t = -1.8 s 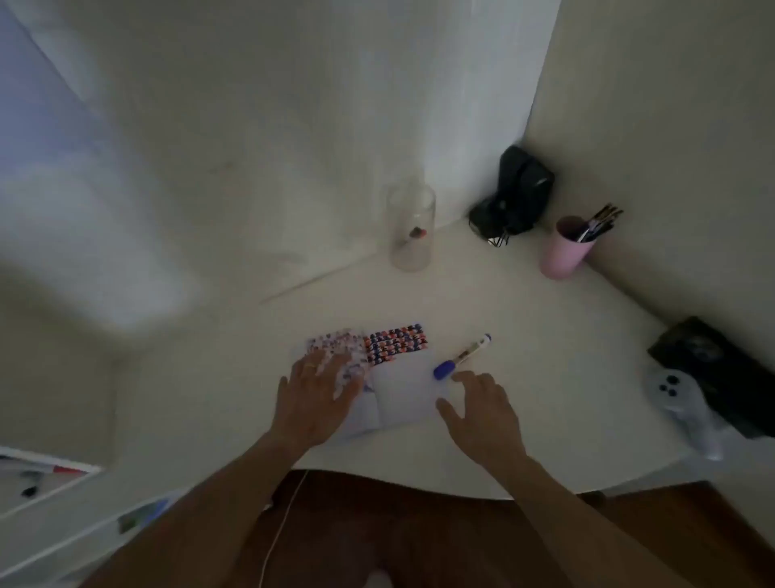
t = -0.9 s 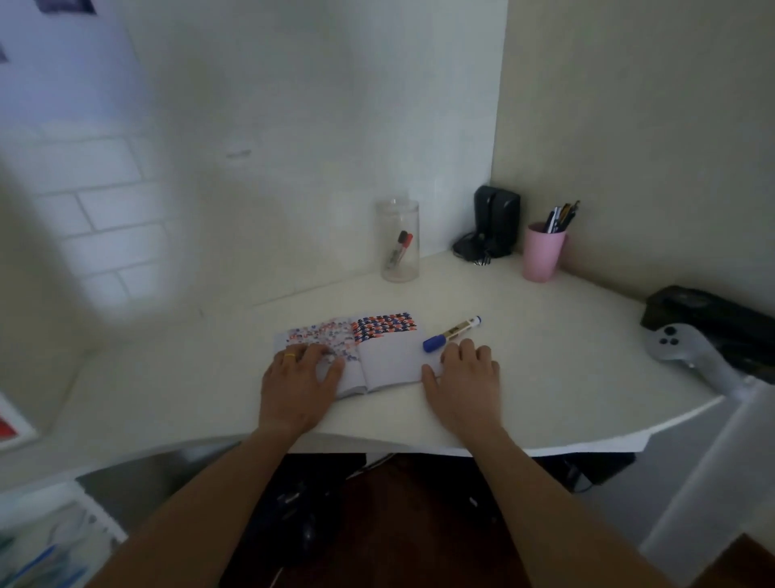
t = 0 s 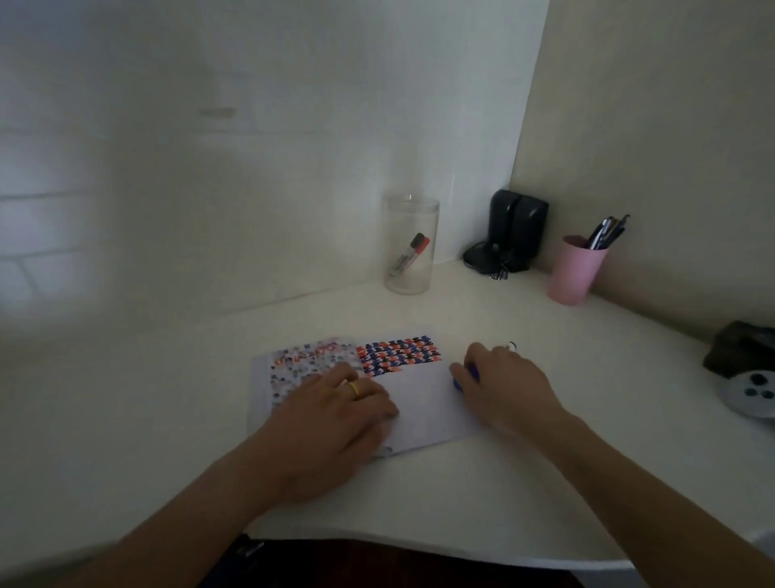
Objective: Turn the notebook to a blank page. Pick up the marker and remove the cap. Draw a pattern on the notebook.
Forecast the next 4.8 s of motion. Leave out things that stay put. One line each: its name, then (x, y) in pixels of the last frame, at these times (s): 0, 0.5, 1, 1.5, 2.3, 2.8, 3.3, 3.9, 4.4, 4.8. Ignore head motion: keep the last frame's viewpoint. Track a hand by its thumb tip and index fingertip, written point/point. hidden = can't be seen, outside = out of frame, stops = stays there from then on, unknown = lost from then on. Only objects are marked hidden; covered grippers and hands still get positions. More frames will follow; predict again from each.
white marker with blue end: (494, 358) (410, 310) (440, 317) (443, 311) (471, 303) (472, 302) (456, 337) (451, 341) stops
blue marker cap: (464, 377) (403, 344) (391, 332) (399, 330) (388, 325) (383, 351) (377, 356) stops
left hand: (385, 421)/(398, 410) (385, 364)/(381, 376) (397, 337)/(390, 320) (405, 327)/(400, 338) (387, 325)/(375, 338) (387, 348)/(397, 343) (381, 355)/(391, 350) stops
right hand: (458, 363)/(471, 371) (406, 327)/(413, 315) (407, 322)/(406, 327) (418, 306)/(413, 326) (444, 291)/(434, 311) (443, 300)/(436, 309) (420, 347)/(421, 351) (418, 349)/(420, 352) stops

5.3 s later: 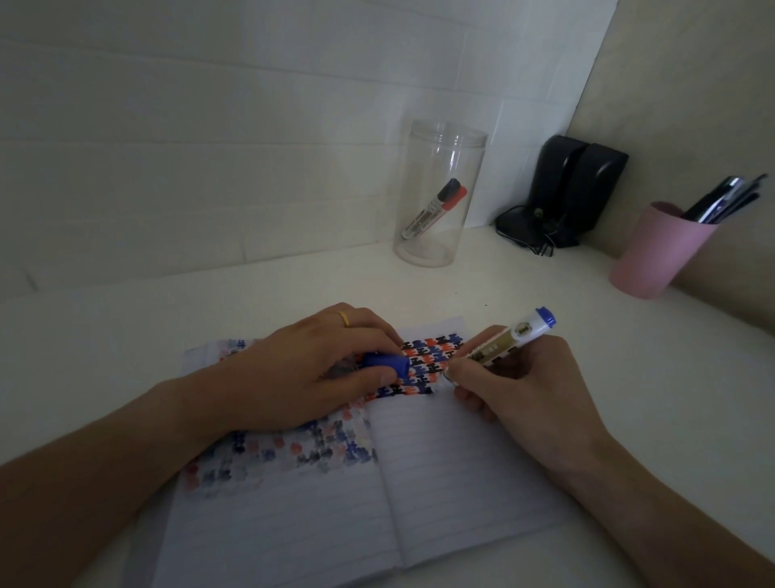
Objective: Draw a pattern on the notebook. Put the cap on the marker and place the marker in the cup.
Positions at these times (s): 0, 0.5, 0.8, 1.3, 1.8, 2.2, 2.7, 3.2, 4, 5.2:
white marker with blue end: (499, 344) (540, 310) (503, 319) (494, 323) (479, 324) (463, 335) (469, 348) (458, 379) (482, 88) (424, 214)
blue marker cap: (386, 365) (388, 366) (385, 368) (369, 313) (378, 323) (385, 327) (389, 343) (404, 309) (551, 12) (447, 186)
left hand: (392, 368)/(407, 355) (394, 367)/(406, 354) (396, 366)/(409, 353) (372, 320)/(383, 291) (373, 335)/(380, 307) (382, 332)/(387, 307) (394, 339)/(402, 331) (388, 312)/(390, 260) (341, 284)/(340, 265) (372, 324)/(375, 303)
right hand: (452, 365)/(453, 371) (489, 315)/(485, 311) (475, 313)/(479, 300) (490, 315)/(469, 311) (478, 322)/(468, 316) (463, 333)/(451, 324) (473, 354)/(455, 338) (451, 357)/(445, 326) (513, 43)/outside (450, 306)/(452, 288)

